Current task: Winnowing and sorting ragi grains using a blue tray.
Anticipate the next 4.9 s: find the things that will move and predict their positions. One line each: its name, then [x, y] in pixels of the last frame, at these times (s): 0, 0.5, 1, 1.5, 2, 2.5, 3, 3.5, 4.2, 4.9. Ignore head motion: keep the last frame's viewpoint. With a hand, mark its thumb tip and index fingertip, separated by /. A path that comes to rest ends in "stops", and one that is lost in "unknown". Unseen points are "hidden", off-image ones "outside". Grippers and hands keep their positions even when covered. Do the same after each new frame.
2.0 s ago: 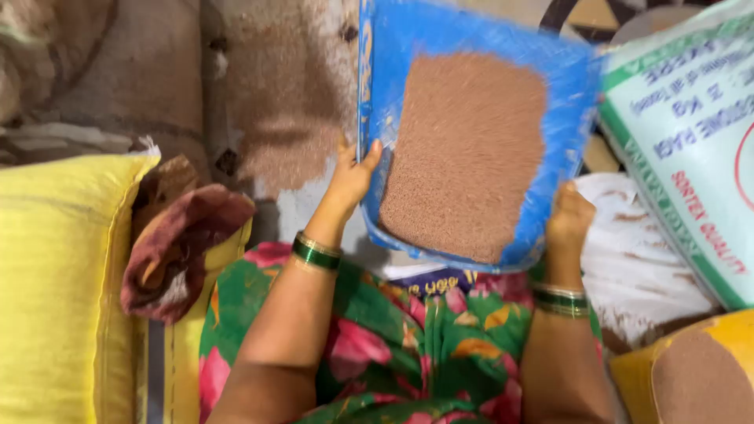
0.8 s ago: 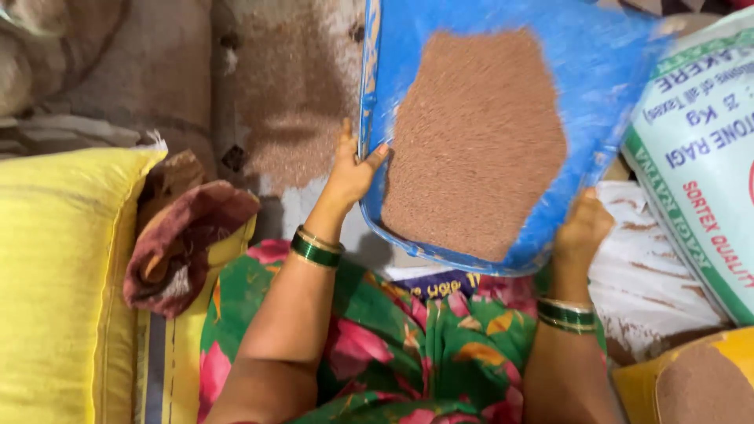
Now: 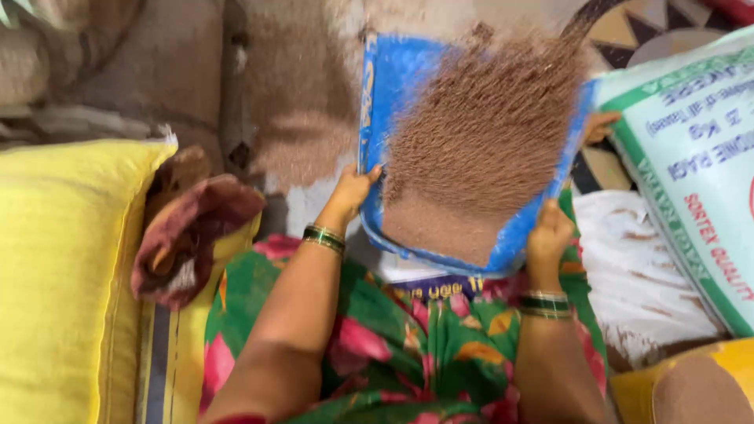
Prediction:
blue winnowing tray: [469, 158] [492, 132] [500, 129] [520, 108] [500, 130] [480, 139] [461, 162] [462, 174] [494, 131] [502, 126]
left hand: [381, 167]/[382, 164] [389, 157]/[391, 153] [407, 148]/[412, 141] [387, 146]/[389, 141] [389, 156]/[389, 152] [389, 162]/[389, 153] [387, 164]/[386, 156] [385, 153]/[388, 160] [392, 156]/[391, 138] [406, 162]/[406, 138]
right hand: [562, 204]/[547, 222] [586, 196]/[562, 210] [576, 201]/[554, 203] [594, 190]/[574, 217] [551, 183]/[542, 207] [568, 193]/[555, 217] [549, 202]/[536, 223] [549, 202]/[543, 221] [561, 190]/[551, 214] [580, 189]/[555, 197]

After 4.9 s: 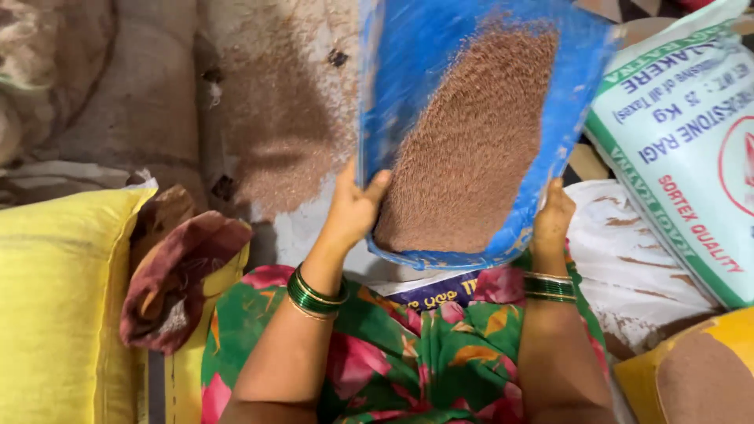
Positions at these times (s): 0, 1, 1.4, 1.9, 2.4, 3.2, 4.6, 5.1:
blue winnowing tray: [474, 130] [492, 129] [450, 185] [435, 184] [449, 185] [462, 145] [445, 161] [458, 145]
left hand: [383, 176]/[380, 153] [381, 179]/[381, 169] [378, 203]/[374, 193] [364, 197]/[363, 190] [370, 204]/[372, 197] [374, 184]/[372, 171] [359, 183]/[359, 182] [366, 180]/[367, 175]
right hand: [560, 181]/[537, 192] [571, 198]/[561, 215] [544, 201]/[535, 225] [525, 192]/[519, 217] [543, 197]/[535, 222] [560, 194]/[548, 218] [539, 194]/[532, 218] [552, 191]/[536, 217]

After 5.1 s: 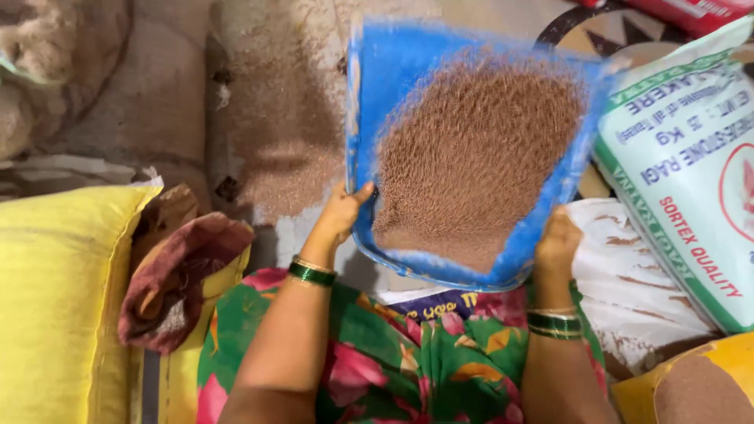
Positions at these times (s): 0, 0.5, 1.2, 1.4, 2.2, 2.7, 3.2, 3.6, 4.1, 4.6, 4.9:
blue winnowing tray: [467, 155] [485, 135] [457, 179] [449, 185] [479, 138] [493, 129] [472, 148] [447, 186] [459, 206] [471, 272] [476, 277]
left hand: [373, 187]/[375, 182] [376, 181]/[377, 174] [375, 196]/[374, 189] [378, 195]/[375, 187] [366, 175]/[372, 170] [370, 171]/[374, 164] [369, 172]/[373, 165] [359, 182]/[368, 188] [362, 199]/[375, 198] [382, 226]/[382, 216] [389, 233]/[389, 219]
right hand: [559, 205]/[542, 230] [581, 201]/[557, 223] [549, 208]/[539, 233] [541, 214]/[533, 238] [575, 201]/[558, 227] [576, 200]/[557, 222] [566, 201]/[553, 230] [542, 212]/[536, 238] [560, 244]/[551, 266] [584, 322]/[584, 351] [512, 317]/[498, 302]

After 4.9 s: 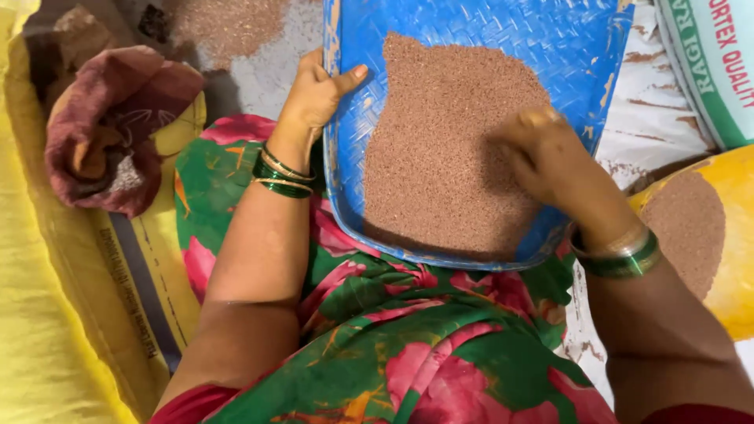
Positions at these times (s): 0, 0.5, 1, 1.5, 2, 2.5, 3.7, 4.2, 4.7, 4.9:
blue winnowing tray: [469, 115] [462, 114] [452, 114] [463, 116] [464, 117] [478, 115] [474, 111] [474, 114] [469, 109] [468, 107]
left hand: [366, 70]/[365, 53] [364, 70]/[364, 52] [363, 66]/[361, 50] [365, 69]/[362, 53] [371, 63]/[369, 48] [372, 57]/[370, 57] [372, 51]/[373, 41] stops
right hand: [508, 152]/[494, 138] [518, 3]/[523, 16] [524, 88]/[523, 94] [508, 60]/[499, 68] [452, 181]/[416, 169] [524, 204]/[494, 188] [419, 93]/[413, 80] [451, 20]/[460, 22] [429, 115]/[407, 76] [471, 155]/[461, 137]

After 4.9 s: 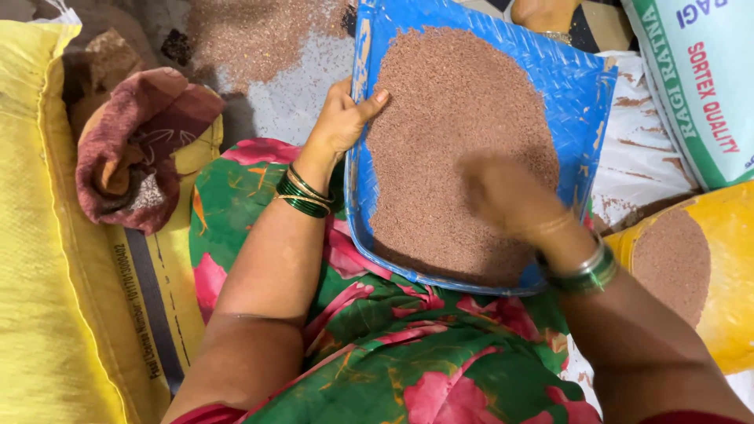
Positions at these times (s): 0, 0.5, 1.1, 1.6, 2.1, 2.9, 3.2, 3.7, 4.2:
right hand: [475, 194]/[466, 176] [475, 105]/[446, 88] [469, 59]/[448, 66] [472, 59]/[450, 58] [449, 197]/[428, 190] [502, 278]/[485, 277] [479, 187]/[450, 157] [430, 222]/[401, 200] [540, 207]/[537, 209]

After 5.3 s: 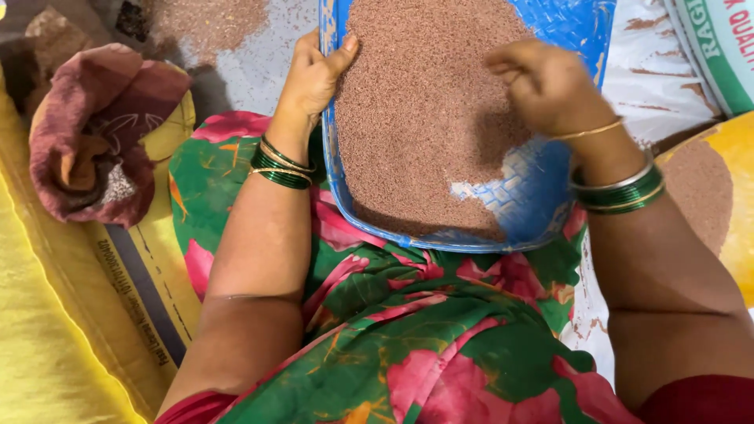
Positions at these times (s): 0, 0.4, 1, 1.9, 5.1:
left hand: [356, 42]/[358, 45] [353, 41]/[352, 47] [350, 57]/[341, 64] [344, 42]/[339, 52] [329, 36]/[335, 56]
right hand: [513, 77]/[487, 63] [466, 110]/[466, 102] unknown

